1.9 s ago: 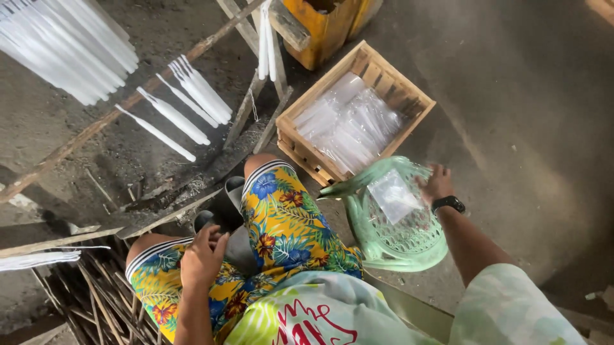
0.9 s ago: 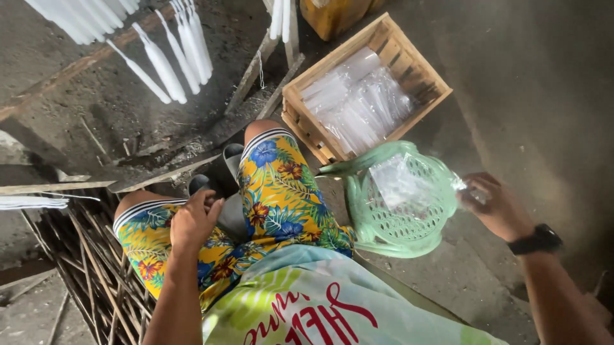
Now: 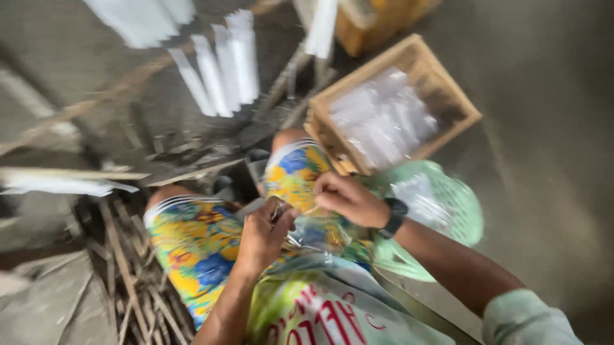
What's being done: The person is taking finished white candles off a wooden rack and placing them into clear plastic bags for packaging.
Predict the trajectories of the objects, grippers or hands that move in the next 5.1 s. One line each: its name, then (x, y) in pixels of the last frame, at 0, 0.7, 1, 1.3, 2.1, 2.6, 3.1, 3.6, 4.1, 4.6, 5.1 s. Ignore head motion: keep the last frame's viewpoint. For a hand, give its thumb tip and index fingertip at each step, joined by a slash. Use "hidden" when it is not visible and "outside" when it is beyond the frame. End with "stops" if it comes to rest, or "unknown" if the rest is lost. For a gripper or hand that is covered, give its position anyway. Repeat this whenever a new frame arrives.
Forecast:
clear plastic bag: (315, 228) (202, 195) (219, 201) (248, 215) (245, 191) (248, 167) (276, 152) (280, 51) (272, 48) (273, 54) (280, 62)
bunch of white candles: (203, 79) (203, 79) (203, 79) (203, 79) (203, 79) (203, 79) (203, 79) (218, 71) (221, 71) (189, 131) (117, 188)
long brown wooden rod: (149, 69) (149, 69) (149, 69) (149, 69) (149, 69) (149, 69) (149, 69) (149, 69) (174, 71) (164, 75) (154, 73)
left hand: (297, 213)/(295, 216) (152, 195)/(164, 194) (157, 199)/(160, 200) (221, 210)/(223, 209) (242, 199)/(253, 206) (263, 196)/(254, 200) (214, 133)/(205, 126) (225, 61)/(219, 80) (237, 69)/(228, 78) (187, 84)/(193, 91) (44, 152)/(58, 150)
right hand: (317, 200)/(310, 196) (282, 200)/(279, 200) (290, 181)/(289, 194) (268, 180)/(274, 196) (257, 188)/(270, 207) (274, 171)/(281, 170) (303, 151)/(297, 147) (300, 36)/(288, 37) (287, 27)/(279, 35) (286, 27)/(282, 36) (288, 33)/(286, 40)

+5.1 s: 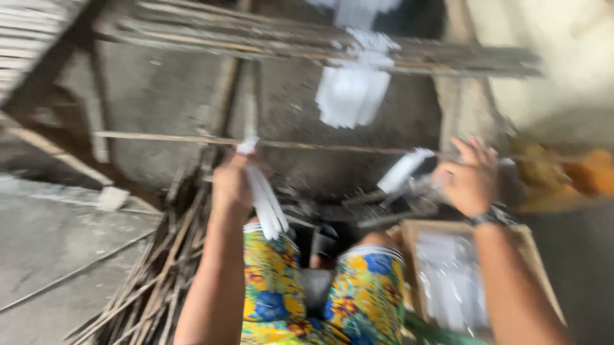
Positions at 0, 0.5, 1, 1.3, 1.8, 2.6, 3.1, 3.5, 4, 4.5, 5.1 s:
clear plastic bag: (424, 188) (346, 180) (358, 152) (374, 151) (359, 176) (335, 224) (328, 222) (324, 227) (319, 239) (369, 225) (461, 276)
bunch of white candles: (264, 196) (260, 218) (207, 178) (87, 134) (269, 292) (316, 280) (310, 267) (317, 255) (320, 239) (369, 227) (461, 276)
long brown wooden rod: (341, 148) (334, 159) (335, 126) (346, 130) (328, 137) (326, 146) stops
bunch of white candles: (403, 171) (411, 163) (430, 151) (417, 169) (404, 157) (407, 163) stops
left hand: (256, 153)/(260, 156) (269, 166)/(269, 184) (203, 111)/(208, 116) (15, 89)/(29, 95) (274, 267)/(277, 264) (336, 280)/(335, 272) (325, 254)/(328, 258) (324, 239)/(330, 249) (317, 257)/(301, 224) (371, 237)/(370, 216) (265, 217)/(249, 218)
right hand: (443, 175)/(439, 177) (362, 170)/(355, 172) (382, 143)/(373, 147) (389, 143)/(380, 147) (375, 179)/(362, 170) (343, 215)/(335, 211) (333, 222)/(324, 216) (326, 229)/(319, 224) (329, 227)/(320, 228) (362, 242)/(365, 220) (466, 285)/(479, 284)

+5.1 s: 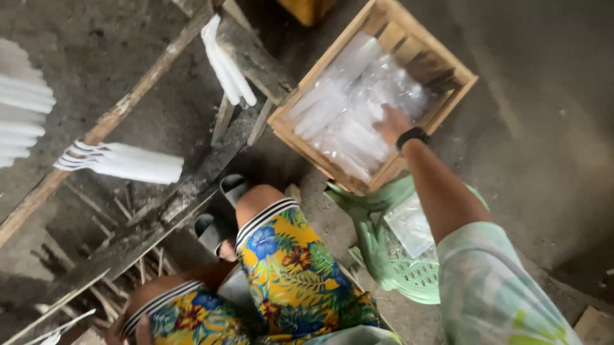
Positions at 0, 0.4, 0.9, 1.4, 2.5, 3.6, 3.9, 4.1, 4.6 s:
clear plastic bag: hidden hidden (433, 234) (371, 309) outside outside outside (209, 287) (181, 169)
bunch of white candles: (125, 162) (125, 162) (125, 162) (125, 162) (125, 162) (125, 162) (125, 162) (125, 162) (135, 145)
left hand: (132, 310)/(123, 322) (161, 292)/(141, 294) (163, 307)/(147, 300) outside/(242, 344) outside outside outside outside (135, 171)/(136, 155)
right hand: (374, 124)/(384, 107) (442, 142)/(441, 139) (453, 242)/(456, 238) (416, 306)/(399, 304) outside outside (234, 335)/(217, 326) (244, 274)/(224, 270) (194, 159)/(184, 158)

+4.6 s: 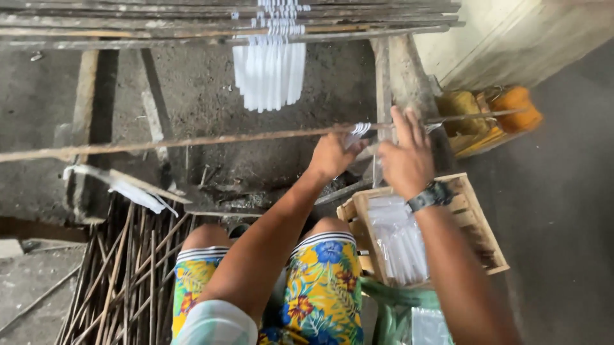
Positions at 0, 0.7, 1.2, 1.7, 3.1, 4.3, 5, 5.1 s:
long brown wooden rod: (273, 135) (257, 139) (264, 132) (240, 139) hidden hidden hidden hidden
clear plastic bag: (374, 158) (368, 170) (312, 161) (314, 169) (281, 243) (276, 252) stops
bunch of white candles: (353, 137) (204, 196) (146, 216) outside (211, 311) (269, 292) (274, 262) (275, 252)
left hand: (364, 143)/(355, 140) (205, 162)/(210, 166) (144, 180)/(148, 191) outside (245, 304)/(224, 284) (274, 300)/(279, 301) (272, 245)/(267, 247) (274, 252)/(260, 245)
right hand: (384, 158)/(383, 154) (378, 158)/(376, 159) (316, 142)/(311, 144) (338, 151)/(327, 153) (291, 247)/(293, 244) (290, 249)/(283, 235) (287, 246)/(273, 232) (286, 241)/(273, 230)

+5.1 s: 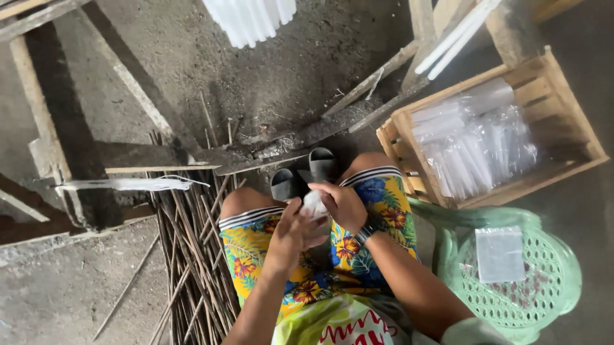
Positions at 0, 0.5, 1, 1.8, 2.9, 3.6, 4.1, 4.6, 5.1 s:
clear plastic bag: (314, 204) (350, 178) (485, 137) (484, 166) hidden hidden hidden hidden hidden
bunch of white candles: (314, 205) (350, 178) (485, 137) (484, 166) hidden hidden hidden hidden hidden
clear plastic bag: hidden hidden hidden (501, 255) (548, 303) (521, 280) (368, 229) (336, 245) (262, 207)
clear plastic bag: hidden hidden hidden hidden hidden hidden hidden (350, 241) (494, 257)
left hand: (310, 211)/(296, 202) (339, 183)/(330, 165) (340, 163)/(327, 145) (323, 197)/(316, 191) (314, 217)/(310, 208) (538, 324)/(492, 287) (360, 229)/(357, 233) (332, 240)/(336, 235) (247, 218)/(255, 219)
right hand: (322, 192)/(306, 183) (379, 186)/(372, 149) (490, 137)/(501, 125) (511, 263)/(523, 260) (589, 322)/(585, 316) (546, 298)/(549, 301) (538, 260)/(559, 253) (348, 243)/(340, 230) (487, 223)/(492, 239)

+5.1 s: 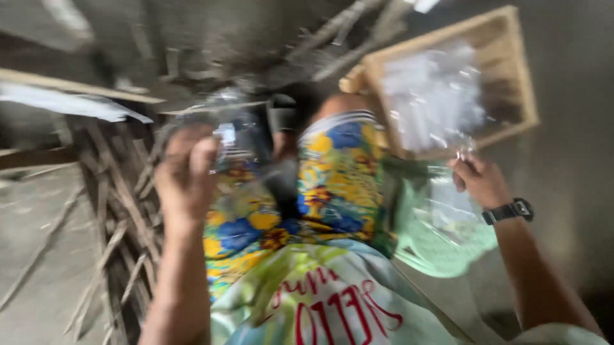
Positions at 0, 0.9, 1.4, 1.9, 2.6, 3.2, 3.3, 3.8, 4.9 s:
clear plastic bag: (230, 132) (311, 132) (272, 64) (269, 149) (322, 29) (315, 26) (311, 19) (309, 24) (303, 26)
clear plastic bag: (451, 199) (477, 212) (477, 212) hidden hidden hidden hidden hidden hidden
small bunch of white candles: hidden hidden hidden outside (185, 41) (217, 34) (208, 41) (195, 58) (196, 48)
row of white candles: hidden hidden hidden outside (229, 29) (251, 23) (247, 28) (252, 1) (247, 14)
left hand: (213, 142)/(222, 147) (302, 142)/(300, 150) outside outside (154, 19)/outside (210, 0)/(204, 6) (203, 3)/(201, 7) (192, 22)/(204, 25) outside/(187, 23)
right hand: (453, 166)/(455, 181) (344, 190)/(325, 158) (350, 107)/(343, 107) (322, 136)/(318, 133) outside outside outside outside outside

